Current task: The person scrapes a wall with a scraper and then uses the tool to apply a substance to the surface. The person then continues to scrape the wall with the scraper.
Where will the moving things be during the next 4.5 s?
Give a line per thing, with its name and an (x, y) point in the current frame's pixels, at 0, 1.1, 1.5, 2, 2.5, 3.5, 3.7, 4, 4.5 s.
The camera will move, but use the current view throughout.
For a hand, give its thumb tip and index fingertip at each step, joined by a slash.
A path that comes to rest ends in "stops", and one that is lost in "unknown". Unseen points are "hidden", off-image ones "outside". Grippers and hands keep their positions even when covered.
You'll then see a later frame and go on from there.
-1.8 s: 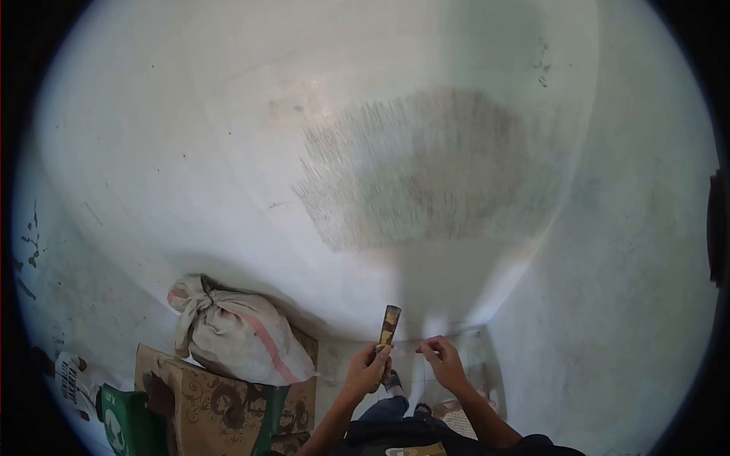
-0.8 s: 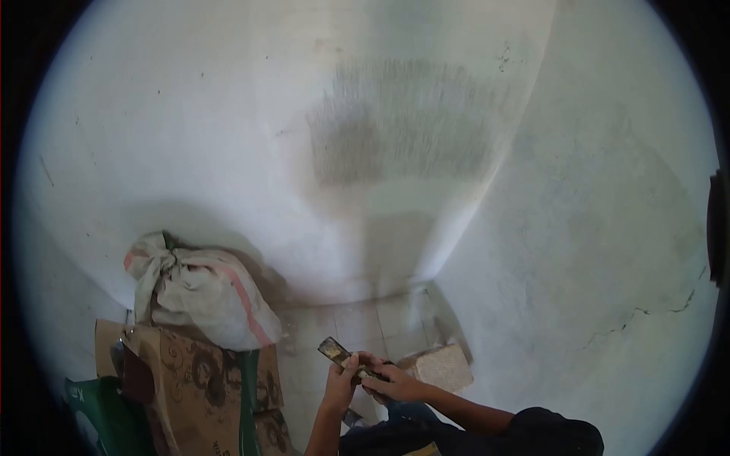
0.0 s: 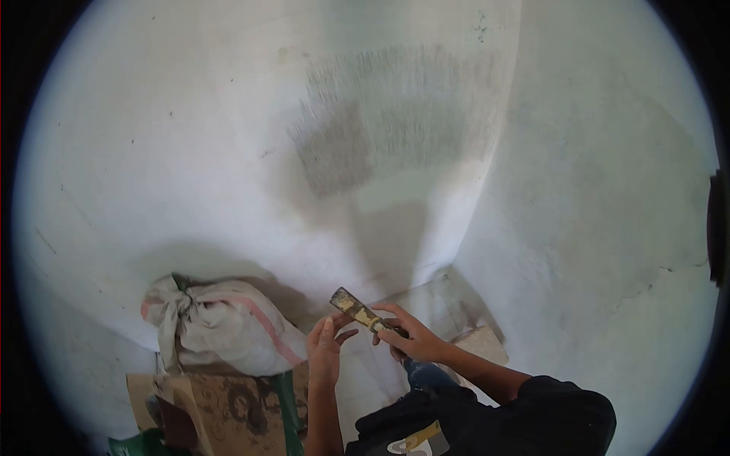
worn yellow and black paint scraper: (374, 323) (340, 131) (331, 129) (329, 124) (344, 116) (344, 94) (344, 97) (342, 92) (345, 101)
left hand: (326, 320)/(343, 311) (329, 120)/(341, 127) (324, 121)/(334, 133) (319, 113)/(329, 121) (337, 103)/(344, 113) (336, 84)/(344, 94) (333, 83)/(344, 92) (333, 81)/(344, 89) (334, 87)/(342, 93)
right hand: (382, 334)/(375, 310) (338, 121)/(334, 130) (328, 113)/(326, 119) (327, 118)/(324, 124) (344, 111)/(340, 119) (345, 88)/(343, 97) (343, 87)/(339, 96) (342, 86)/(338, 96) (342, 91)/(334, 101)

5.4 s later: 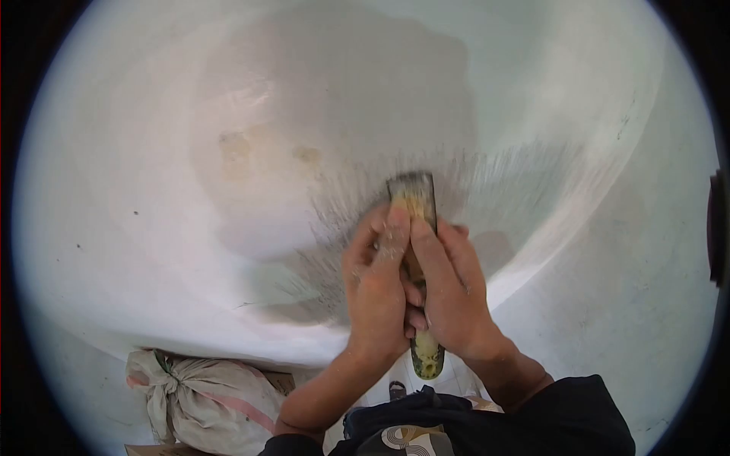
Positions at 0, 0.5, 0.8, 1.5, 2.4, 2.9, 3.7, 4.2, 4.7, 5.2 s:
worn yellow and black paint scraper: (419, 274) (422, 281) (420, 272) (393, 258) (374, 277) (367, 279) (369, 289) (366, 285) (377, 336) (401, 328)
left hand: (394, 203)/(419, 217) (402, 219)/(417, 230) (397, 210)/(410, 214) (364, 200)/(390, 196) (347, 211)/(369, 216) (341, 214)/(368, 218) (350, 244)/(364, 241) (340, 234)/(358, 236) (364, 305)/(378, 306) (384, 299)/(397, 296)
right hand: (418, 213)/(392, 234) (423, 233)/(393, 239) (418, 232)/(392, 252) (393, 229)/(387, 265) (372, 220)/(348, 243) (366, 228)/(341, 248) (364, 250)/(341, 257) (365, 255)/(350, 269) (374, 307)/(362, 313) (400, 298)/(383, 308)

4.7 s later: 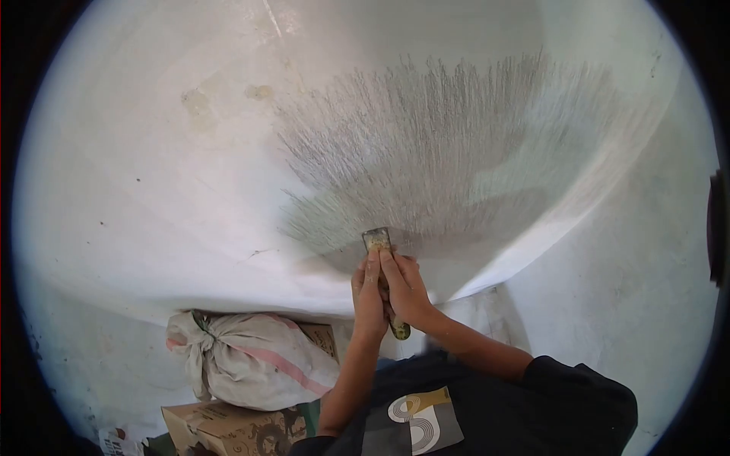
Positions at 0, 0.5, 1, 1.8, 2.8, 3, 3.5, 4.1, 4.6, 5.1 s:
worn yellow and black paint scraper: (387, 284) (413, 275) (429, 258) (388, 271) (336, 263) (331, 268) (329, 262) (321, 260) (335, 270) (325, 266)
left hand: (372, 249)/(390, 251) (395, 243)/(412, 241) (404, 208)/(421, 215) (352, 226)/(370, 226) (354, 288)/(358, 278) (325, 298)/(351, 279) (344, 288)/(333, 276) (332, 292)/(348, 292) (326, 284)/(361, 296) (319, 285)/(356, 295)
right hand: (383, 252)/(374, 258) (411, 242)/(395, 253) (429, 205)/(399, 219) (375, 227)/(366, 254) (304, 308)/(317, 281) (292, 298)/(314, 269) (289, 302)/(308, 268) (269, 307)/(288, 274) (285, 309)/(312, 275) (273, 317)/(305, 276)

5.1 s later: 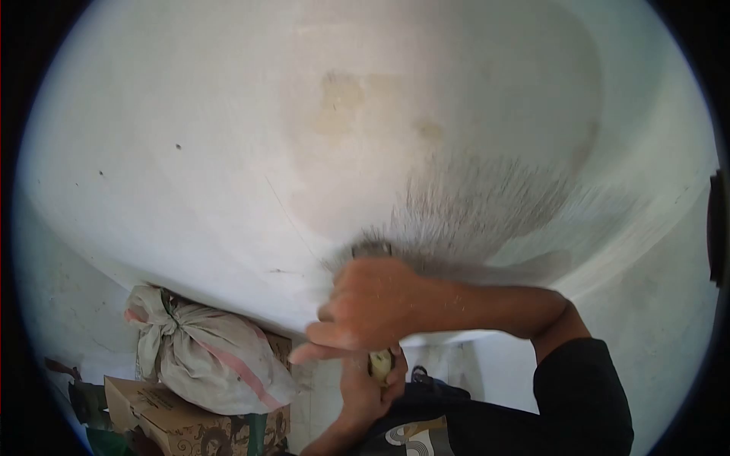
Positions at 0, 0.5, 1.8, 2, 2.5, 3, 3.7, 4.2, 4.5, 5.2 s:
worn yellow and black paint scraper: (375, 316) (371, 306) (383, 314) (377, 308) (381, 299) (391, 288) (396, 300) (374, 309) (363, 308) (352, 287)
left hand: (359, 332)/(393, 348) (359, 335)/(391, 348) (361, 329)/(405, 350) (356, 325)/(395, 345) (361, 320)/(402, 341) (368, 312)/(409, 335) (377, 318)/(417, 337) (354, 326)/(394, 342) (339, 322)/(380, 335) (312, 317)/(378, 331)
right hand: (311, 361)/(359, 325) (307, 372)/(358, 323) (303, 372)/(363, 317) (298, 369)/(357, 320) (290, 368)/(359, 307) (293, 357)/(370, 305) (312, 371)/(371, 308) (294, 371)/(349, 316) (282, 351)/(341, 310) (255, 358)/(327, 302)

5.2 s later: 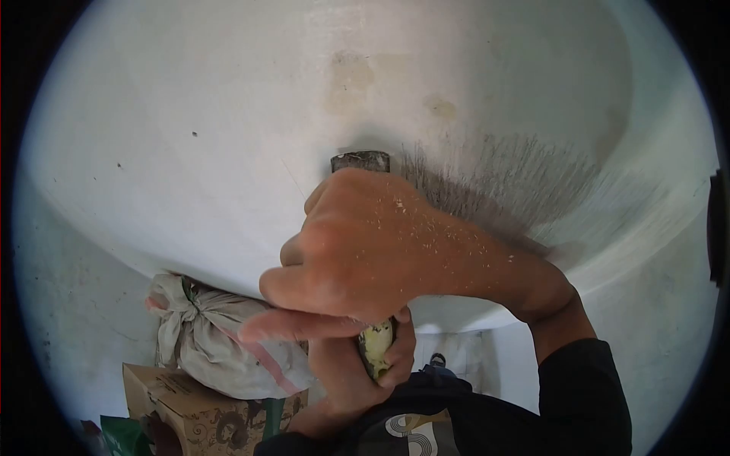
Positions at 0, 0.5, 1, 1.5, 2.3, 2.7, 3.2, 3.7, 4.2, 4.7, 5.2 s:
worn yellow and black paint scraper: (370, 271) (379, 297) (389, 296) (392, 301) (390, 285) (373, 340) (383, 363) (415, 397) (408, 311) (404, 303) (406, 295)
left hand: (330, 301)/(395, 316) (346, 303)/(402, 326) (360, 305)/(410, 332) (363, 310)/(415, 338) (358, 295)/(415, 320) (332, 332)/(377, 349) (364, 360)/(380, 379) (332, 406)/(342, 407) (304, 336)/(312, 338) (306, 305)/(312, 307) (313, 301)/(319, 303)
right hand: (270, 340)/(344, 285) (295, 338)/(348, 296) (312, 334)/(363, 295) (316, 343)/(371, 310) (300, 328)/(363, 286) (353, 345)/(387, 344) (386, 362)/(377, 360) (417, 386)/(413, 384) (422, 263)/(404, 283) (429, 254)/(407, 279) (433, 252)/(408, 276)

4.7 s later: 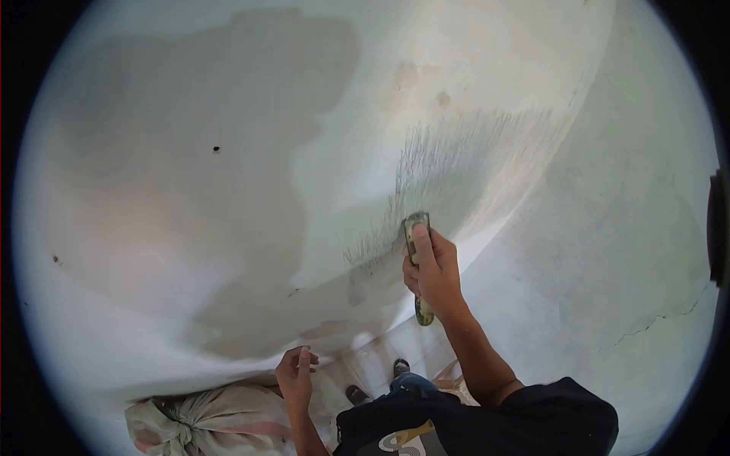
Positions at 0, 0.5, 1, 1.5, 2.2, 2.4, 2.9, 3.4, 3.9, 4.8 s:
worn yellow and black paint scraper: (420, 269) (422, 259) (444, 245) (446, 243) (438, 255) (440, 242) (437, 228) (439, 323) (503, 389) (506, 413)
left hand: (304, 347)/(308, 348) (309, 340)/(312, 340) (314, 345)/(317, 344) (312, 346)/(315, 345) (309, 350)/(310, 347) (310, 350)/(311, 348) (313, 351)/(316, 347) (367, 373)/(363, 368) (480, 408)/(470, 405) (458, 445)/(447, 440)
right hand: (419, 219)/(409, 251) (425, 214)/(412, 245) (449, 202)/(435, 234) (452, 199)/(437, 228) (429, 203)/(418, 233) (440, 189)/(427, 225) (440, 169)/(421, 210) (421, 292)/(422, 316) (495, 375)/(490, 384) (499, 399)/(493, 409)

